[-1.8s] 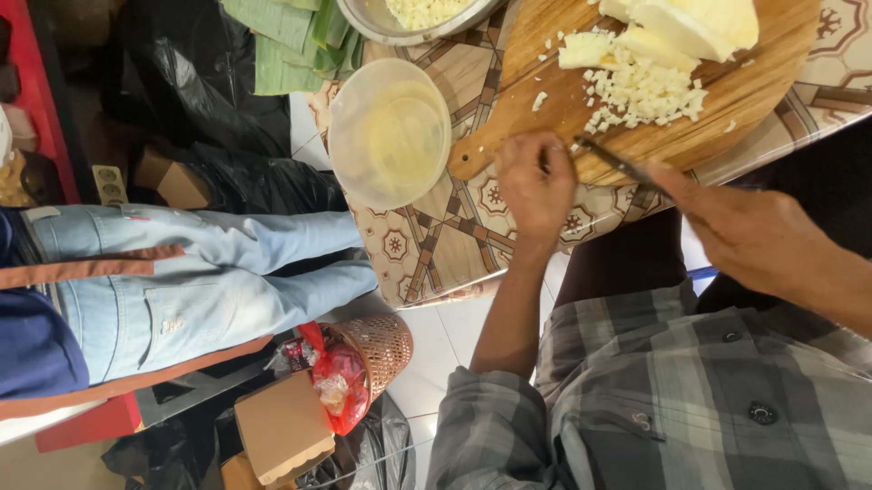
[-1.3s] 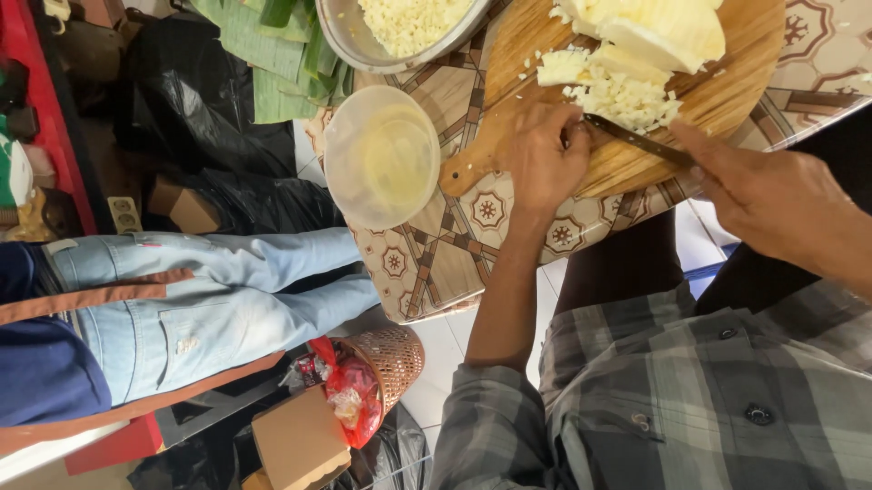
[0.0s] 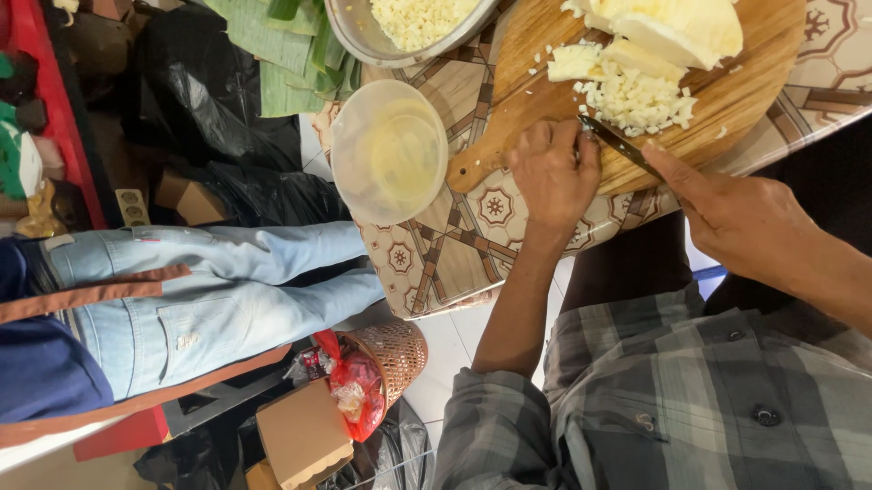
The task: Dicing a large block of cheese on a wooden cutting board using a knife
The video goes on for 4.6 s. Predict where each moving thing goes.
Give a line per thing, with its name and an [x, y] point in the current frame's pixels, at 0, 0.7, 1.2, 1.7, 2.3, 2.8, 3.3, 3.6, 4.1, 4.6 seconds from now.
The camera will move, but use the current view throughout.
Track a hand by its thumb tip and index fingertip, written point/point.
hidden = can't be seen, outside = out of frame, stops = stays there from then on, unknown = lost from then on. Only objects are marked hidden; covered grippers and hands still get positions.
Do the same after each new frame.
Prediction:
kitchen knife: [632, 152] [672, 146] [629, 147] [621, 163] [642, 147] [645, 138] [636, 132] [635, 132] [634, 136] [622, 140]
flat cheese slice: [572, 71] [572, 71] [572, 71] [585, 66] [579, 87] [561, 101] [578, 139] [581, 137] [593, 131] [595, 134]
left hand: [586, 138]/[578, 135] [606, 141]/[619, 102] [549, 79]/[557, 42] [564, 88]/[567, 61] [563, 101]/[557, 94] [531, 114]/[537, 124] [596, 150]/[574, 147] [592, 164]/[587, 139] [597, 154]/[587, 133] [598, 146]/[586, 128]
right hand: [695, 207]/[652, 150] [707, 237]/[669, 190] [705, 198]/[662, 153] [686, 218]/[659, 166] [700, 194]/[677, 138] [694, 186]/[677, 127] [697, 189]/[660, 119] [691, 196]/[662, 128] [691, 191]/[651, 123] [688, 200]/[644, 132]

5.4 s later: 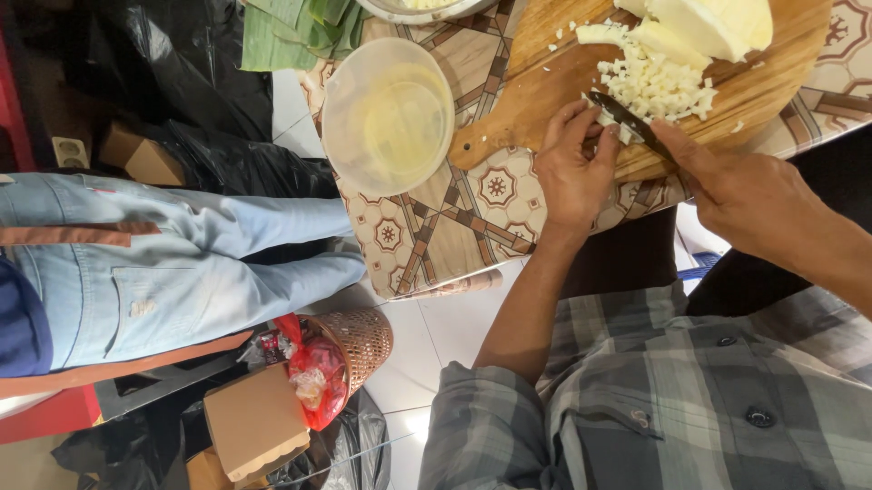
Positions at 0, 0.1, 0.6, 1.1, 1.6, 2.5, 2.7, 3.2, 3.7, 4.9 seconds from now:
kitchen knife: [638, 127] [639, 124] [629, 132] [636, 134] [652, 129] [661, 124] [657, 127] [679, 123] [634, 147] [681, 125]
left hand: [610, 129]/[599, 110] [608, 131]/[597, 106] [605, 134]/[599, 118] [603, 131]/[600, 116] [601, 136]/[602, 117] [574, 132]/[590, 126] [590, 135]/[594, 121] [581, 139]/[579, 124] [604, 138]/[601, 130] [560, 98]/[568, 89]
right hand: [703, 194]/[659, 123] [699, 192]/[663, 117] [693, 195]/[649, 127] [686, 187]/[649, 118] [692, 170]/[676, 110] [692, 167]/[677, 100] [694, 171]/[681, 106] [722, 174]/[710, 114] [681, 212]/[657, 140] [727, 182]/[717, 110]

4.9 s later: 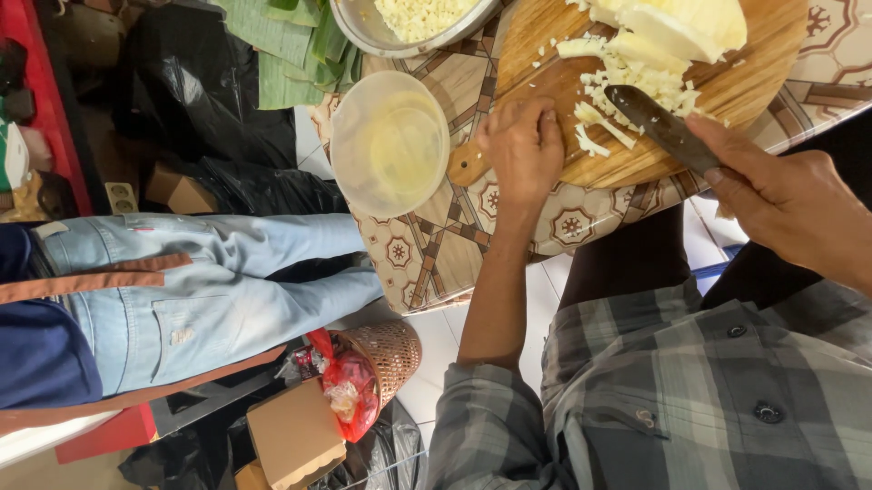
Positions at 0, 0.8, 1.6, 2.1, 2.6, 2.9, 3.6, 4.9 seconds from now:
kitchen knife: [666, 132] [657, 145] [632, 146] [623, 145] [636, 156] [655, 140] [655, 155] [650, 136]
left hand: [548, 115]/[555, 106] [600, 155]/[595, 137] [620, 157]/[608, 144] [616, 160]/[602, 141] [612, 154]/[600, 134] [600, 153]/[580, 137] [599, 166]/[571, 127] [602, 136]/[597, 106]
right hand: [717, 185]/[701, 115] [708, 201]/[683, 134] [686, 215]/[659, 147] [688, 222]/[649, 145] [678, 199]/[656, 139] [703, 191]/[687, 128] [715, 210]/[682, 144] [730, 198]/[680, 137]

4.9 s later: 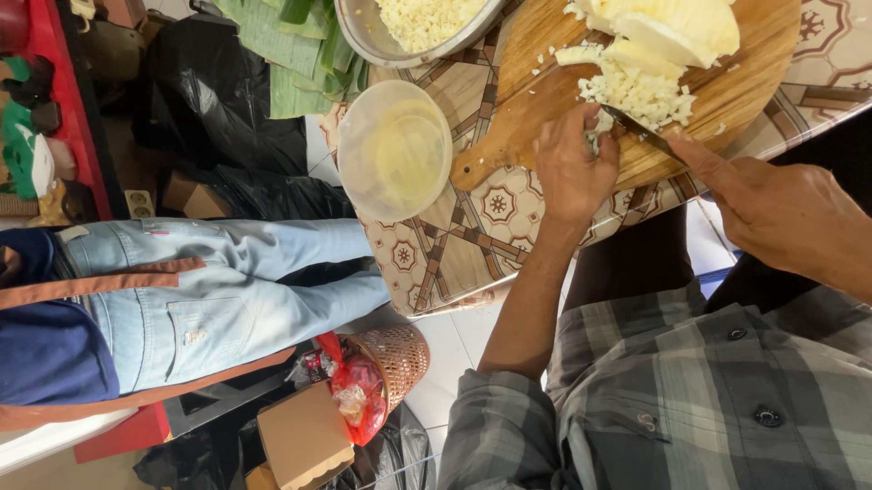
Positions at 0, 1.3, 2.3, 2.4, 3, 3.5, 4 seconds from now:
kitchen knife: [650, 136] [644, 140] [640, 141] [638, 144] [629, 147] stops
flat cheese slice: [598, 129] [591, 137] [588, 143] stops
left hand: [602, 137]/[597, 108] [602, 133]/[567, 96] [601, 144]/[561, 111] [601, 150]/[566, 123] [596, 155]/[593, 135] [599, 161]/[582, 142] [584, 162]/[580, 136]
right hand: [732, 197]/[679, 137] [712, 202]/[668, 136] [703, 199]/[665, 134] [708, 201]/[659, 138] [703, 201]/[649, 139] [700, 202]/[652, 141] [697, 205]/[651, 144]

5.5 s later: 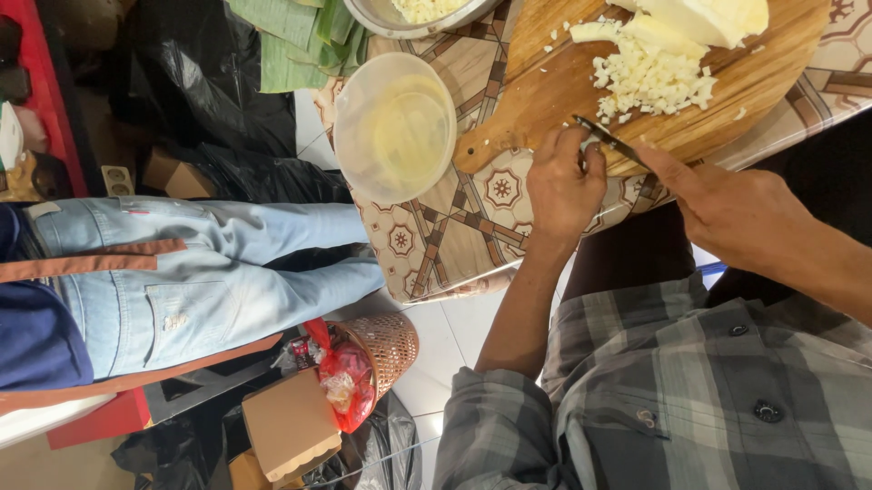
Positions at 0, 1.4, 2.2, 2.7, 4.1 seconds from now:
kitchen knife: [621, 147] [613, 154] [621, 148] [642, 119] [656, 137]
left hand: [586, 148]/[587, 135] [575, 155]/[585, 148] [575, 54]/[593, 18] [574, 59]/[580, 34] [575, 79]/[581, 49]
right hand: [691, 199]/[643, 143] [677, 201]/[637, 148] [688, 199]/[646, 139] [713, 171]/[664, 108] [727, 182]/[696, 141]

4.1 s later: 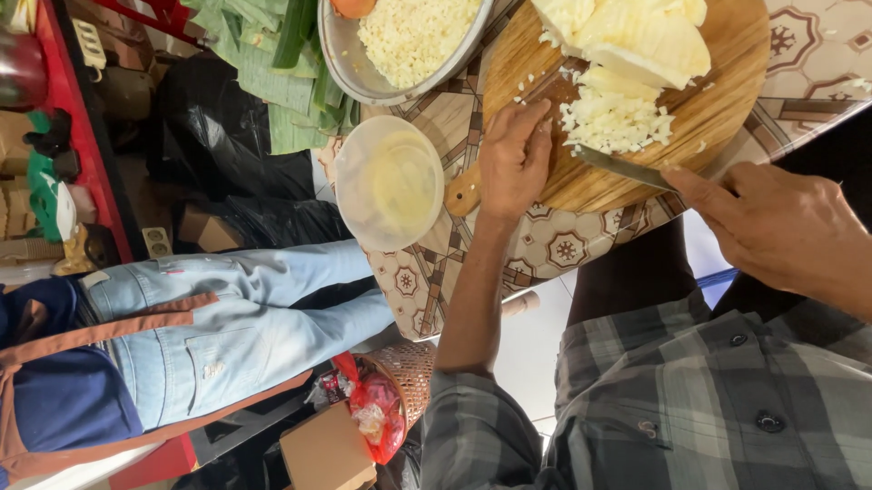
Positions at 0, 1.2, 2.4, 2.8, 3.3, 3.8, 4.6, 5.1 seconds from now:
kitchen knife: [634, 170] [650, 172] [620, 152] [625, 148] [624, 172] [614, 174] [631, 169] [621, 183]
small cheese piece: hidden [574, 88] [569, 157] [582, 176] [592, 167] [591, 167] [584, 165] [597, 172]
left hand: [546, 127]/[547, 101] [575, 107]/[576, 96] [562, 170]/[557, 161] [577, 187]/[580, 166] [592, 184]/[592, 172] [596, 181]/[589, 169] [598, 172]/[581, 172] [572, 191]/[580, 157]
right hand: [709, 208]/[671, 173] [694, 161]/[673, 131] [688, 205]/[646, 166] [675, 197]/[650, 132] [678, 225]/[641, 154] [685, 234]/[634, 167] [687, 216]/[650, 156] [684, 232]/[632, 179]

